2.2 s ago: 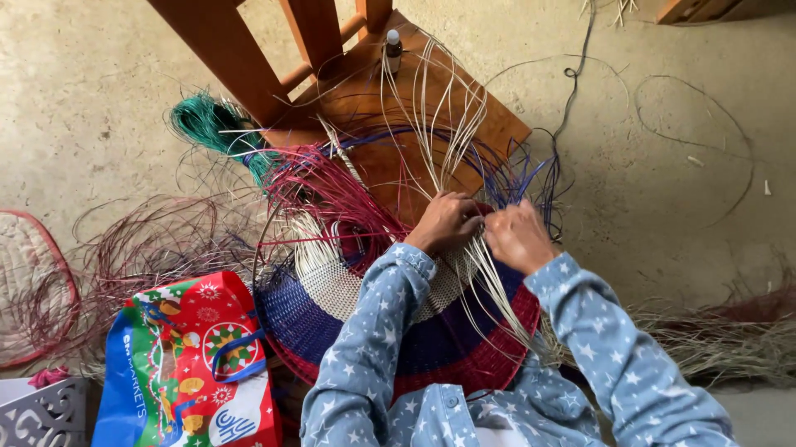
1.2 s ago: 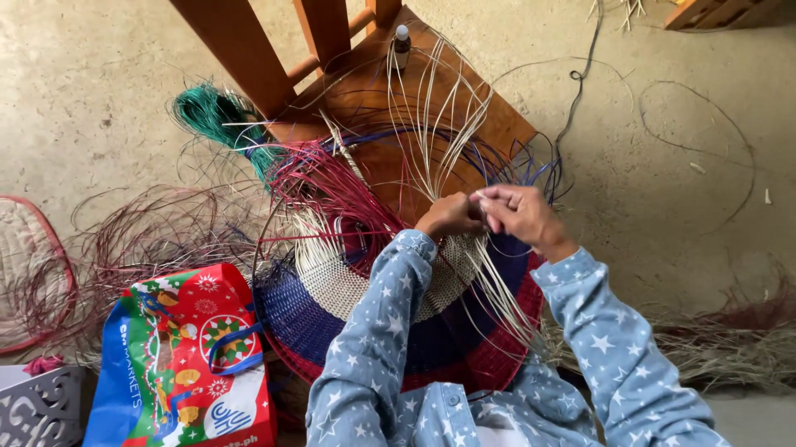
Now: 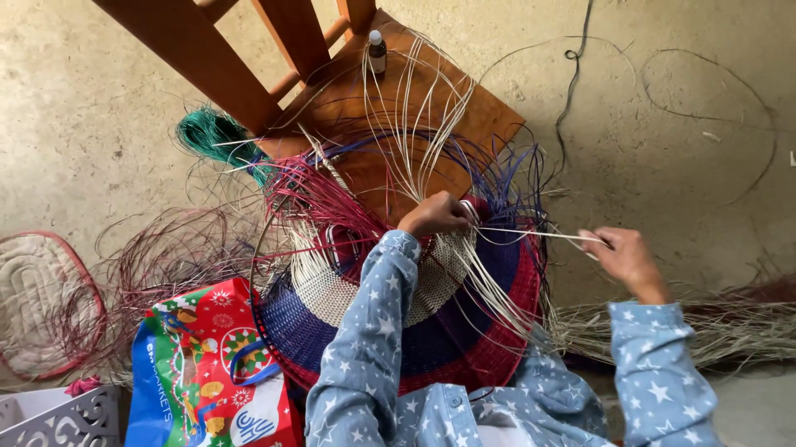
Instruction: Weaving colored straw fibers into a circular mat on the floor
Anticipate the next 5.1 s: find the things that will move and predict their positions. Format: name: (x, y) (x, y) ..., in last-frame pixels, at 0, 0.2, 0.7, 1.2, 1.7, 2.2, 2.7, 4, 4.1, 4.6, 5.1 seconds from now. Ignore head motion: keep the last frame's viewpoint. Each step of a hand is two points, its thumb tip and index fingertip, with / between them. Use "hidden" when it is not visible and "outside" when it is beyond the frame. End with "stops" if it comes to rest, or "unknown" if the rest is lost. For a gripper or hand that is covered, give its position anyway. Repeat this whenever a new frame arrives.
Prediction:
cream straw strand: (541, 233) (540, 232) (534, 194) (560, 236) (514, 157) (494, 162) (475, 207) (479, 205) (487, 201) (474, 183) (474, 196)
right hand: (586, 245)/(587, 252) (577, 276)/(584, 235) (466, 229)/(461, 220) (484, 240)/(489, 232) (471, 201)/(465, 193) (471, 211)/(472, 210) (478, 201)/(484, 213) (474, 216)/(481, 214) (480, 211)/(486, 211) (473, 219)/(484, 213) (479, 211)/(485, 221)

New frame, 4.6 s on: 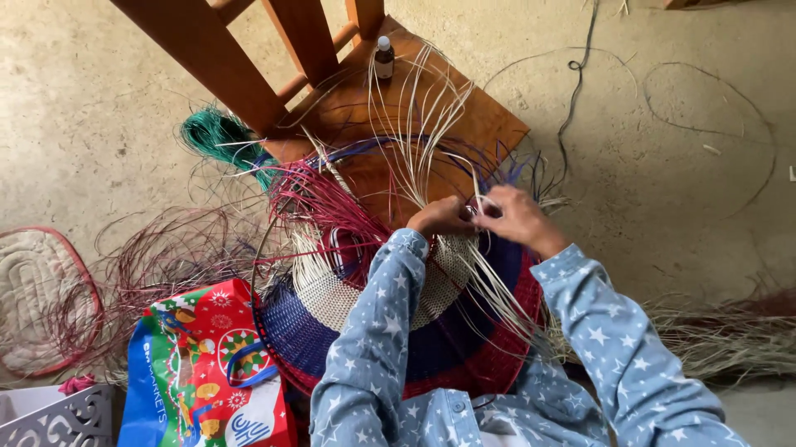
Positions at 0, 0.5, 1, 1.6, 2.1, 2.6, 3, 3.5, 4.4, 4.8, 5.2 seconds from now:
bunch of blue straw fibers: (504, 175) (504, 175) (504, 175) (488, 186) (485, 185) (487, 178) (479, 180) (476, 182) (481, 185) (479, 187) (482, 195)
cream straw strand: (476, 186) (476, 199) (480, 186) (470, 204) (486, 170) (506, 138) (483, 142) (472, 144) (474, 151) (480, 147) (478, 159)
right hand: (475, 222)/(485, 217) (481, 215)/(487, 224) (474, 217)/(480, 214) (477, 235)/(494, 231) (482, 194)/(480, 181) (501, 185)/(498, 163) (472, 223)/(476, 217) (470, 224)/(487, 214) (475, 230)/(488, 226) (483, 229)/(497, 217) (487, 237)/(499, 229)

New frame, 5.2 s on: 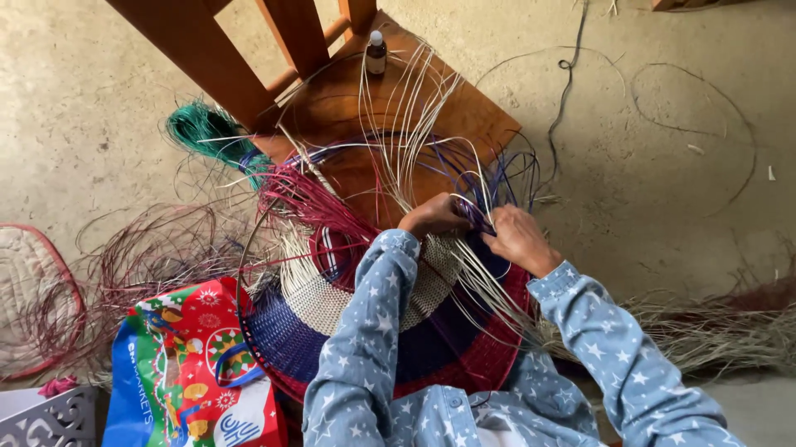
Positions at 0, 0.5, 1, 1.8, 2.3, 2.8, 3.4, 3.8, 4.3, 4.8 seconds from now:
bunch of blue straw fibers: (480, 195) (479, 184) (473, 183) (474, 181) (501, 168) (472, 172) (467, 177) (466, 174) (467, 181) (469, 181)
cream straw strand: (476, 159) (488, 149) (475, 149) (477, 150) (503, 142) (486, 135) (478, 136) (490, 134) (477, 137) (477, 139)
right hand: (483, 236)/(495, 228) (474, 213)/(487, 210) (468, 229)/(476, 219) (472, 216)/(479, 214) (534, 211)/(512, 152) (480, 197)/(480, 193) (471, 209)/(482, 219) (467, 210)/(471, 210) (475, 216)/(487, 213) (466, 214)/(477, 211)

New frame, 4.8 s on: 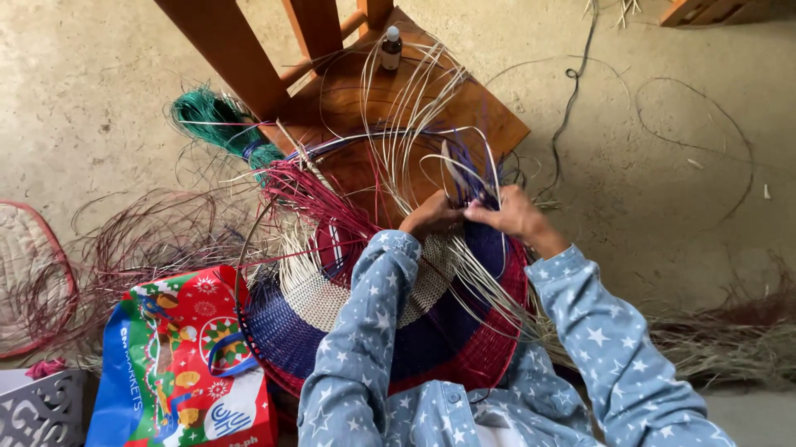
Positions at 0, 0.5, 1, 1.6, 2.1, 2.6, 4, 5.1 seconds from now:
bunch of blue straw fibers: (473, 179) (476, 182) (470, 185) (475, 173) (473, 176) (508, 171) (510, 183) (539, 154)
cream straw strand: (483, 137) (475, 139) (459, 148) (492, 134) (479, 138) (505, 137) (496, 157) (572, 135)
left hand: (478, 218)/(471, 212) (473, 219)/(470, 214) (474, 219)/(473, 212) (478, 224)/(471, 214) (483, 214)/(465, 209) (490, 202)/(466, 194) (410, 39)/(403, 23) outside
right hand: (469, 212)/(480, 210) (469, 224)/(475, 219) (486, 226)/(502, 222) (470, 199)/(476, 194) (474, 213)/(484, 204) (517, 203)/(518, 176) (575, 282)/(564, 264) (583, 297)/(579, 292)

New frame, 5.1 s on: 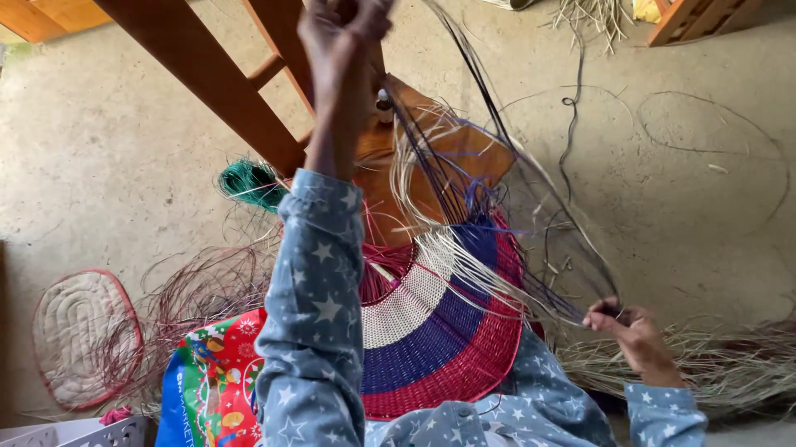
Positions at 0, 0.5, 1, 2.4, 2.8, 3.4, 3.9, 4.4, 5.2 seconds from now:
bunch of blue straw fibers: (510, 186) (520, 224) (528, 246) (483, 244) (496, 243) (489, 227) (493, 231) (549, 299) (495, 276)
cream straw strand: (535, 168) (582, 207) (569, 211) hidden hidden hidden hidden hidden hidden
left hand: (384, 3)/outside (300, 21)/(225, 7) (473, 239)/(473, 238) (474, 251)/(472, 248) (466, 250)/(467, 248) (476, 251)/(474, 248) (471, 250)/(470, 249) (476, 251)/(476, 252) (473, 251)/(473, 256)
right hand: (594, 323)/(590, 318) (573, 312)/(569, 336) (583, 351)/(582, 373) (484, 253)/(482, 248) (745, 263)/(744, 255) (517, 217)/(511, 226) (525, 195)/(519, 206) (668, 424)/(666, 440) (490, 261)/(496, 264)

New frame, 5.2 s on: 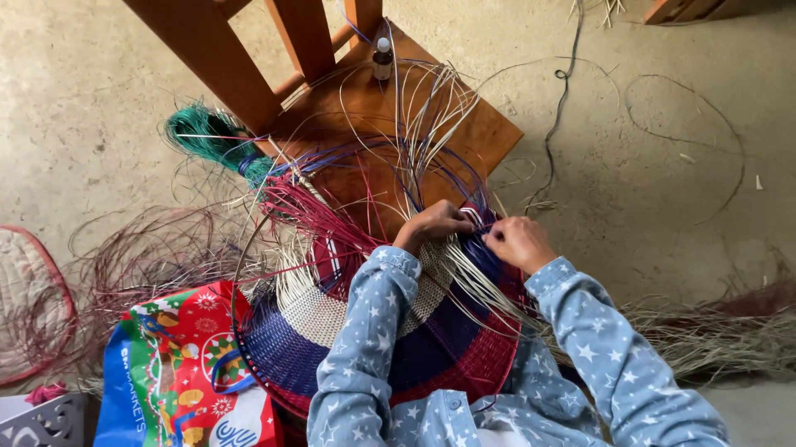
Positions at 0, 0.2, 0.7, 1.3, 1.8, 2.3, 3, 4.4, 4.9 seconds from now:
red, blue and cream woven mat: (379, 322) (379, 324) (380, 325) (382, 325) (390, 321) (423, 314) (394, 324) (393, 321) (384, 320)
bunch of blue straw fibers: (491, 255) (494, 241) (499, 229) (496, 232) (480, 211) (494, 200) (489, 216) (486, 225) (487, 215)
left hand: (472, 228)/(470, 233) (473, 231)/(473, 233) (471, 226)/(470, 227) (471, 228)/(469, 225) (472, 226)/(470, 223) (488, 221)/(479, 223) (480, 229)/(480, 221) (480, 233)/(476, 233) (477, 235)/(475, 236)
right hand: (488, 239)/(493, 242) (486, 217)/(478, 224) (509, 220)/(512, 227) (469, 196)/(470, 206) (470, 218)/(474, 206) (498, 217)/(506, 212) (486, 208)/(496, 206) (490, 242)/(509, 242) (484, 219)/(487, 226)

